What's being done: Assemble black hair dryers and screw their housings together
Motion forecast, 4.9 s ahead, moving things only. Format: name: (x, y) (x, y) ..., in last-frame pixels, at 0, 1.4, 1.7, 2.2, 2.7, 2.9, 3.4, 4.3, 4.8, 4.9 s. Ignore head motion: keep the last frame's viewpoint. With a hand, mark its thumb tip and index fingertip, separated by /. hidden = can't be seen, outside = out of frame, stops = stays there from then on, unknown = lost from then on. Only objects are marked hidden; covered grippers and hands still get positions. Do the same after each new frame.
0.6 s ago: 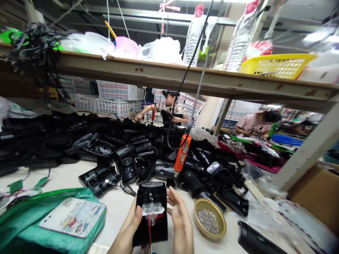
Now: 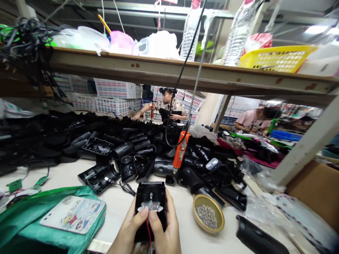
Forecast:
black hair dryer housing half with motor and wiring: (151, 210) (150, 209) (139, 200) (126, 196) (126, 200) (128, 201) (129, 201) (132, 197) (129, 199) (129, 202)
left hand: (149, 203)/(150, 189) (151, 199)/(148, 190) (142, 193)/(132, 184) (136, 195)/(127, 188) (133, 198)/(127, 185) (131, 203)/(125, 185) (134, 216)/(126, 187) (138, 207)/(124, 180) (143, 203)/(113, 190) (147, 203)/(112, 193)
right hand: (152, 207)/(161, 186) (154, 204)/(160, 186) (162, 201)/(139, 216) (160, 211)/(148, 223) (153, 220)/(137, 220) (143, 222)/(131, 219) (151, 217)/(148, 216) (156, 202)/(149, 198) (150, 201)/(146, 201) (150, 199)/(146, 199)

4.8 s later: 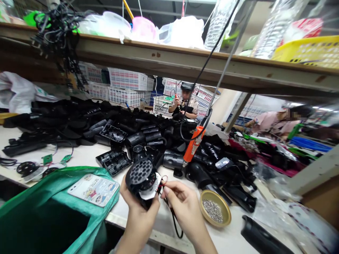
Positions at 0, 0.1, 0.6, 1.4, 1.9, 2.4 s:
black hair dryer housing half with motor and wiring: (144, 183) (144, 186) (148, 186) (152, 182) stops
curved black plastic housing shell: (264, 237) (264, 237) (264, 237) (264, 244) (251, 231) (245, 238)
left hand: (156, 189)/(129, 174) (160, 190)/(128, 176) (154, 192)/(149, 180) (157, 186)/(153, 175) stops
right hand: (162, 188)/(158, 188) (163, 186)/(159, 186) (165, 200)/(156, 195) (261, 225)/(259, 212) (249, 241)/(251, 222) (251, 199)/(251, 205)

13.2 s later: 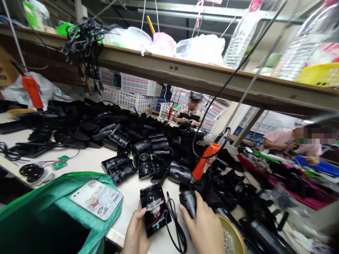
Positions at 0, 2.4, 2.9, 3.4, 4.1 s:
black hair dryer housing half with motor and wiring: (155, 208) hidden hidden (171, 219) (162, 220)
black hair dryer cover half: (189, 204) hidden hidden (185, 227) (171, 222)

